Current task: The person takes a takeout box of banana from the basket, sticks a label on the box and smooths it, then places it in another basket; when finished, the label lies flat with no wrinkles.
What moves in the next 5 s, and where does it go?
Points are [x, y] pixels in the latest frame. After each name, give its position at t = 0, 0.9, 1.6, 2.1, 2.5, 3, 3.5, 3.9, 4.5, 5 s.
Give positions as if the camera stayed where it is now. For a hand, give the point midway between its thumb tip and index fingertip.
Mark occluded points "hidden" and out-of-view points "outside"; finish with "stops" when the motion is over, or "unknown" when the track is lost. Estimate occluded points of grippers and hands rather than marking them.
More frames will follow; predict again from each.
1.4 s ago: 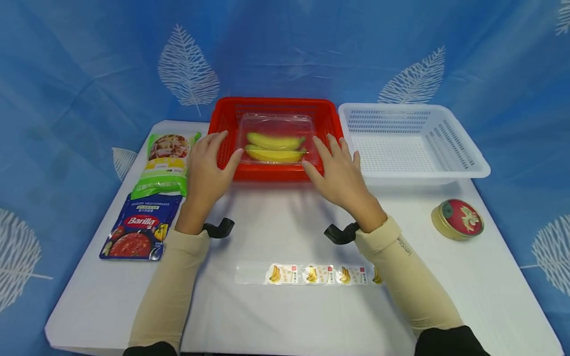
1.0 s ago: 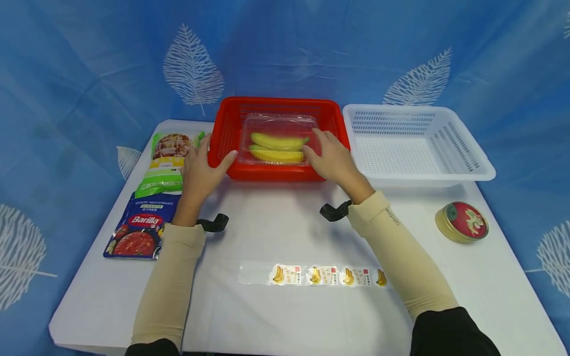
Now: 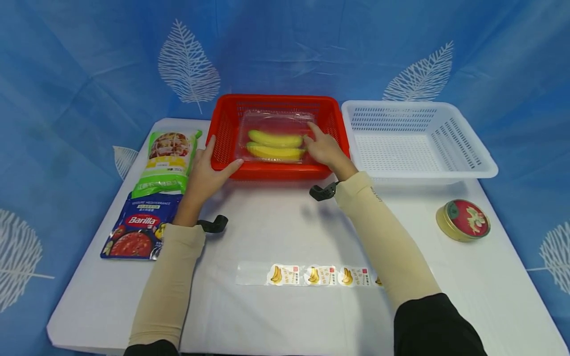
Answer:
clear plastic box of bananas: [276, 137] [281, 130] [300, 145] [330, 189] [330, 218] [332, 222] stops
left hand: [226, 146] [226, 146] [226, 147] [228, 147] [227, 147] [227, 146] [221, 140] [245, 180] [285, 270] [285, 280]
right hand: [308, 127] [322, 116] [354, 130] [389, 179] [385, 207] [382, 214] [385, 213] stops

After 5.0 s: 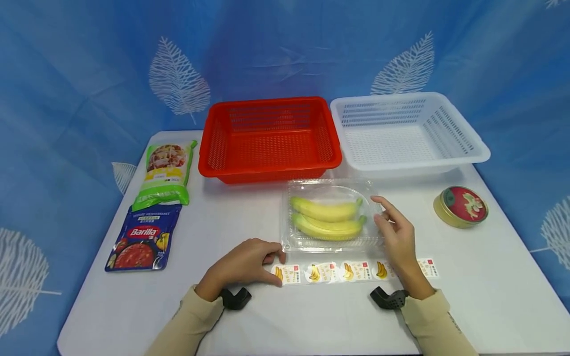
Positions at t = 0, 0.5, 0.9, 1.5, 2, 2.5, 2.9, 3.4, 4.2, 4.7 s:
banana label sticker: [285, 275] [286, 275] [286, 275] [285, 275] [284, 282] [286, 277] [299, 256] [322, 229] [332, 211] [332, 210]
left hand: [283, 278] [283, 278] [283, 277] [280, 278] [276, 279] [277, 273] [289, 255] [310, 228] [325, 208] [323, 206]

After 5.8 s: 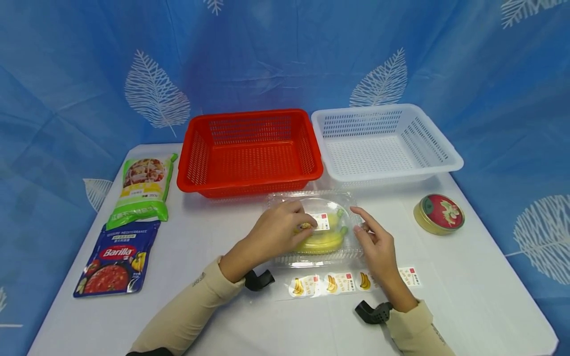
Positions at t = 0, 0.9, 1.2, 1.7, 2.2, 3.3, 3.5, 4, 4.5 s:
left hand: [315, 231] [272, 220] [275, 223] [278, 224] [278, 225] [278, 226] [279, 226] [277, 226] [281, 230]
right hand: [358, 218] [358, 218] [357, 218] [357, 218] [367, 211] [431, 167] stops

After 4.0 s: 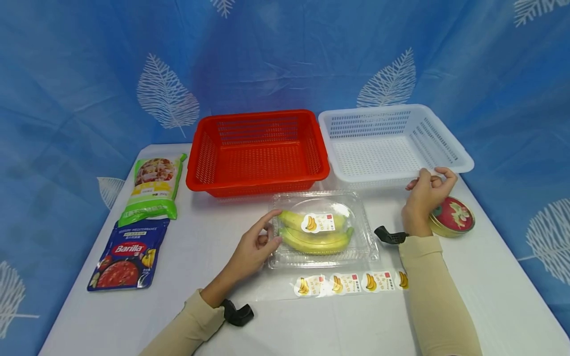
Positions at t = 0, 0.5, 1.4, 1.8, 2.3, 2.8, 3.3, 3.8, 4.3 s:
clear plastic box of bananas: [318, 229] [326, 234] [330, 193] [338, 174] [349, 135] [375, 123] [380, 132] [375, 144] [378, 148]
banana label sticker: [318, 222] [324, 228] [328, 185] [338, 164] [349, 124] [378, 112] [386, 123] [380, 134] [382, 138]
left hand: [283, 225] [287, 230] [285, 187] [298, 164] [314, 125] [343, 111] [359, 121] [358, 130] [363, 134]

